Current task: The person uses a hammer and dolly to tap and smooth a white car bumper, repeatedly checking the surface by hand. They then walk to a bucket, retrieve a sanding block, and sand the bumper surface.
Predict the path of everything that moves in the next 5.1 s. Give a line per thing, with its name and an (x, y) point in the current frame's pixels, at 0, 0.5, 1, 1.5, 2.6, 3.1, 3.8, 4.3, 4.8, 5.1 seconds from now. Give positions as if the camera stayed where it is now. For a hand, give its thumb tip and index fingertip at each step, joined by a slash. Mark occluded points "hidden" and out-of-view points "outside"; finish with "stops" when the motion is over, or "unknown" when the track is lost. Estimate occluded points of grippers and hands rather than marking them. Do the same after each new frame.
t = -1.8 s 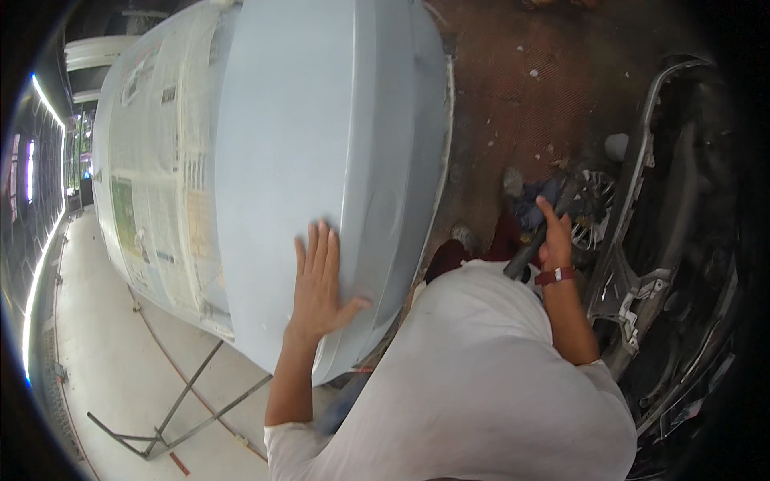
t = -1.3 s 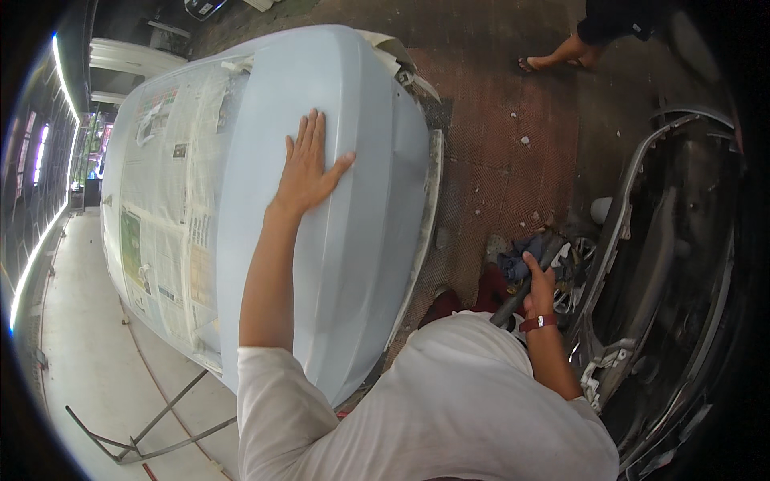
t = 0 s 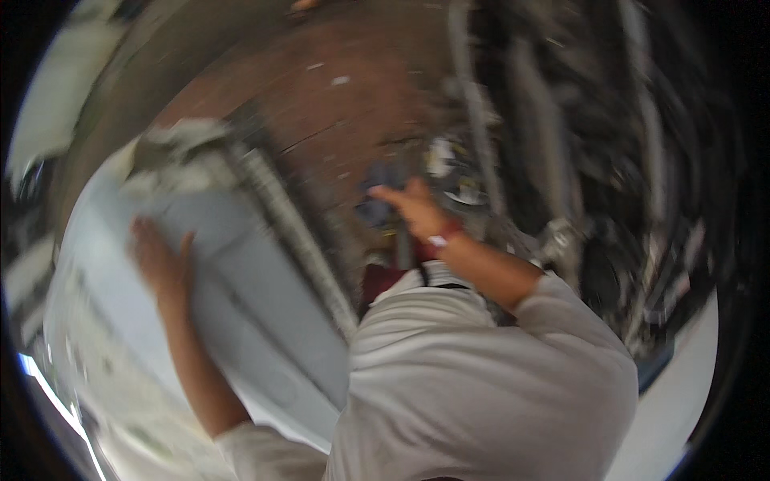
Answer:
hammer with dark handle: (407, 222) (360, 256) (436, 352) (486, 364) (503, 393) (515, 347) (496, 330) (500, 335) hidden hidden
blue-grey cloth: (379, 200) (351, 299) (410, 363) (458, 370) (390, 316) (391, 379) (439, 388) (442, 383) (467, 370) (441, 374)
left hand: (186, 235)/(143, 219) (329, 335)/(324, 280) (413, 373)/(412, 349) (462, 384)/(457, 350) (393, 323)/(383, 305) (400, 381)/(389, 369) (444, 393)/(432, 385) (445, 389)/(437, 379) (471, 383)/(461, 364) (439, 392)/(436, 376)
right hand: (375, 192)/(390, 187) (345, 310)/(357, 265) (432, 370)/(424, 348) (469, 383)/(480, 359) (505, 389)/(502, 386) (515, 343)/(513, 350) (510, 326)/(507, 334) (513, 331)/(511, 339) (478, 365)/(477, 353) (454, 364)/(453, 360)

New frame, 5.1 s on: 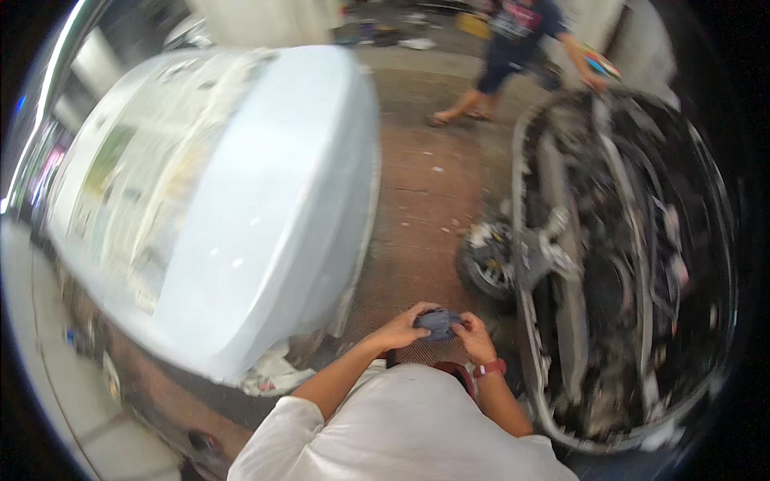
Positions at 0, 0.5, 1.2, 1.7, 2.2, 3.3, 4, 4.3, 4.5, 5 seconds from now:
blue-grey cloth: (438, 323) (422, 292) (379, 342) (356, 457) (345, 476) (183, 446) (119, 385) (113, 378) (106, 370) (79, 339)
left hand: (432, 334)/(437, 310) (401, 305)/(381, 282) (382, 357)/(369, 354) (355, 449)/(356, 450) outside/(347, 478) (185, 441)/(189, 444) (118, 389)/(120, 389) (111, 371)/(115, 375) (104, 365)/(108, 369) (79, 335)/(81, 343)
right hand: (453, 327)/(453, 323) (440, 259)/(442, 251) (386, 321)/(377, 318) (349, 406)/(343, 400) (267, 448)/(266, 443) (196, 361)/(202, 355) (117, 321)/(121, 315) (87, 297)/(90, 294) (103, 304)/(107, 302) (106, 298)/(110, 296)

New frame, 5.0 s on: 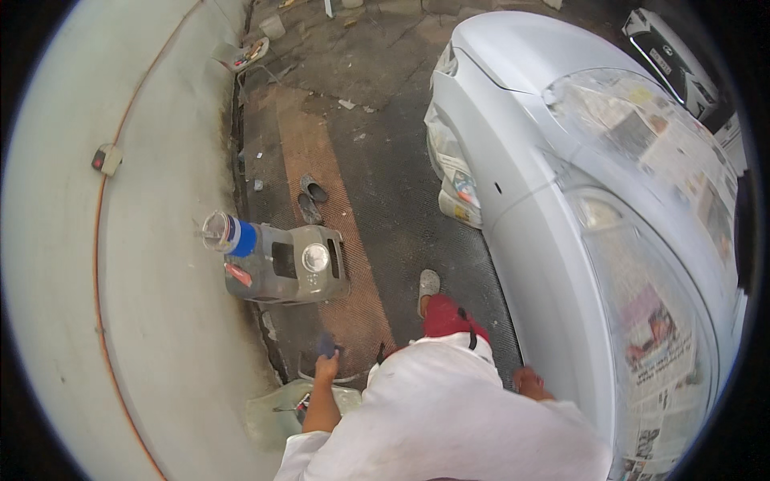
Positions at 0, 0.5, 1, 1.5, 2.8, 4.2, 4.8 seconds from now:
blue-grey cloth: (327, 346) (281, 215) (260, 125) (273, 93) (262, 14) (266, 34) (263, 24)
left hand: (338, 350)/(327, 356) (331, 255)/(325, 277) (265, 122)/(260, 137) (278, 85)/(273, 99) (259, 13)/(260, 14) (265, 32)/(265, 37) (264, 22)/(268, 24)
right hand: (508, 378)/(511, 375) (399, 103)/(406, 101) (423, 163)/(430, 167) (323, 15)/(330, 16) (327, 17)/(330, 19) (271, 1)/(273, 0) (266, 12)/(268, 13)

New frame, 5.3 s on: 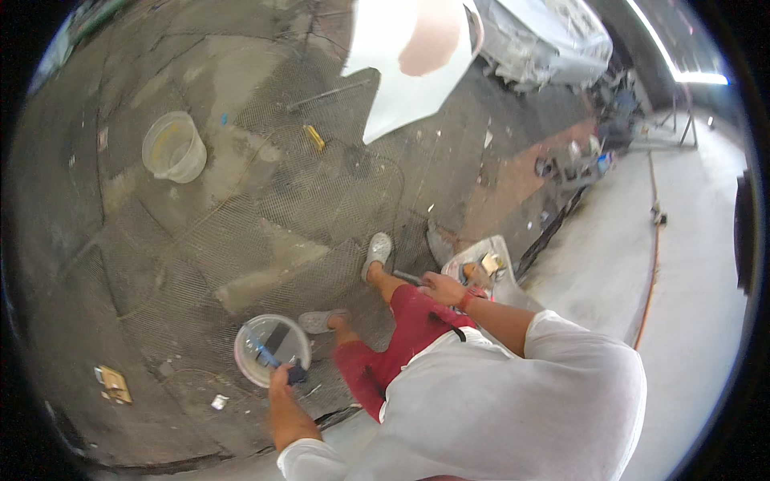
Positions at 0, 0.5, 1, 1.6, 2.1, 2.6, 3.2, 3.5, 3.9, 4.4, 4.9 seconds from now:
blue-grey cloth: (295, 375) (366, 310) (472, 188) (504, 75) (523, 35) (482, 10) outside outside outside outside outside
white plastic bucket with blue handle grip: (272, 350) (363, 253) (488, 169) (527, 170) (540, 156) (530, 105) (492, 32) (461, 6) outside outside outside
black sanding block: (274, 340) (349, 250) (465, 179) (505, 191) (513, 151) (518, 121) (479, 45) (453, 19) outside outside outside
left hand: (289, 365)/(281, 359) (376, 299)/(359, 283) (476, 193)/(473, 171) (509, 76)/(503, 69) (527, 40)/(524, 29) (487, 14)/(485, 10) outside outside outside outside outside
right hand: (418, 291)/(421, 283) (366, 268)/(359, 279) (480, 170)/(472, 178) (540, 199)/(533, 202) (546, 176)/(539, 179) (540, 125)/(536, 127) (509, 47)/(506, 48) (477, 16)/(474, 18) outside outside outside

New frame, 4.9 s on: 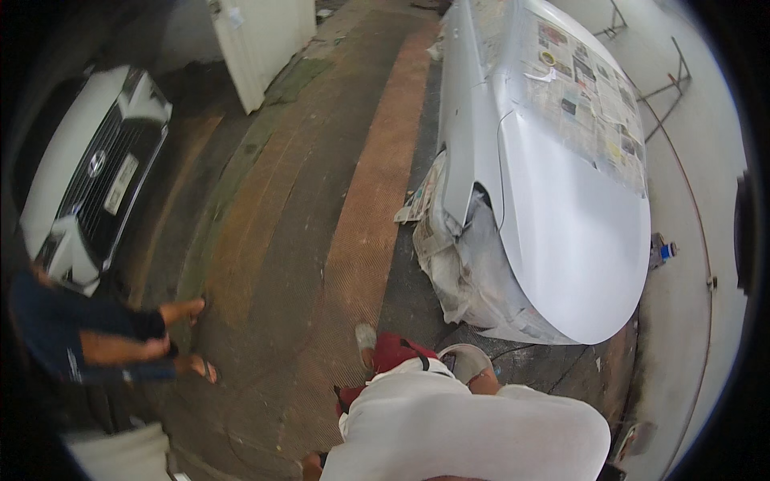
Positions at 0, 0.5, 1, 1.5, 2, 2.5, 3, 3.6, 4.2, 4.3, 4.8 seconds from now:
blue-grey cloth: (287, 400) (228, 273) (225, 181) (252, 132) (280, 62) (287, 45) (315, 24) (340, 6) outside outside outside
white plastic bucket with blue handle grip: (464, 364) (412, 299) (369, 214) (362, 139) (372, 82) (370, 60) (381, 40) (387, 25) (400, 18) (404, 17) (414, 14)
black sanding block: (457, 345) (410, 299) (383, 209) (361, 142) (371, 85) (377, 60) (382, 42) (392, 29) (401, 19) (406, 18) (412, 14)
left hand: (315, 446)/(309, 443) (229, 263)/(225, 260) (227, 173)/(224, 176) (254, 126)/(252, 131) (282, 58)/(280, 61) (290, 42)/(287, 47) (318, 22)/(316, 25) (342, 4)/(340, 6) outside outside outside
right hand: (495, 367)/(490, 370) (436, 307)/(432, 309) (387, 214)/(385, 220) (381, 130)/(378, 135) (381, 74)/(379, 78) (383, 50)/(380, 53) (388, 33)/(385, 36) (391, 18)/(389, 19) (405, 12)/(402, 13) (408, 11)/(405, 12) (417, 8)/(414, 9)

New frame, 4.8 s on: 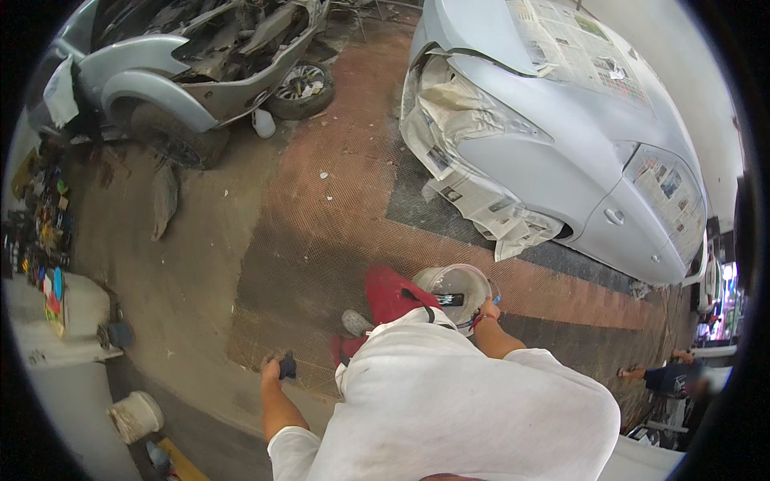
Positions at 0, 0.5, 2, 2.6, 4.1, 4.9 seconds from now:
blue-grey cloth: (286, 367) (237, 293) (313, 154) (314, 153) (312, 155) (310, 159)
white plastic bucket with blue handle grip: (456, 296) (414, 274) (374, 192) stops
black sanding block: (448, 299) (407, 277) (388, 197) stops
left hand: (282, 356)/(275, 352) (242, 276)/(243, 281) (303, 156)/(318, 159) (303, 149)/(316, 158) (300, 149)/(314, 159) (297, 153)/(314, 164)
right hand: (489, 293)/(483, 302) (433, 268)/(422, 279) (357, 178)/(360, 189) (364, 182)/(362, 193) (361, 186)/(366, 196) (370, 188)/(375, 193)

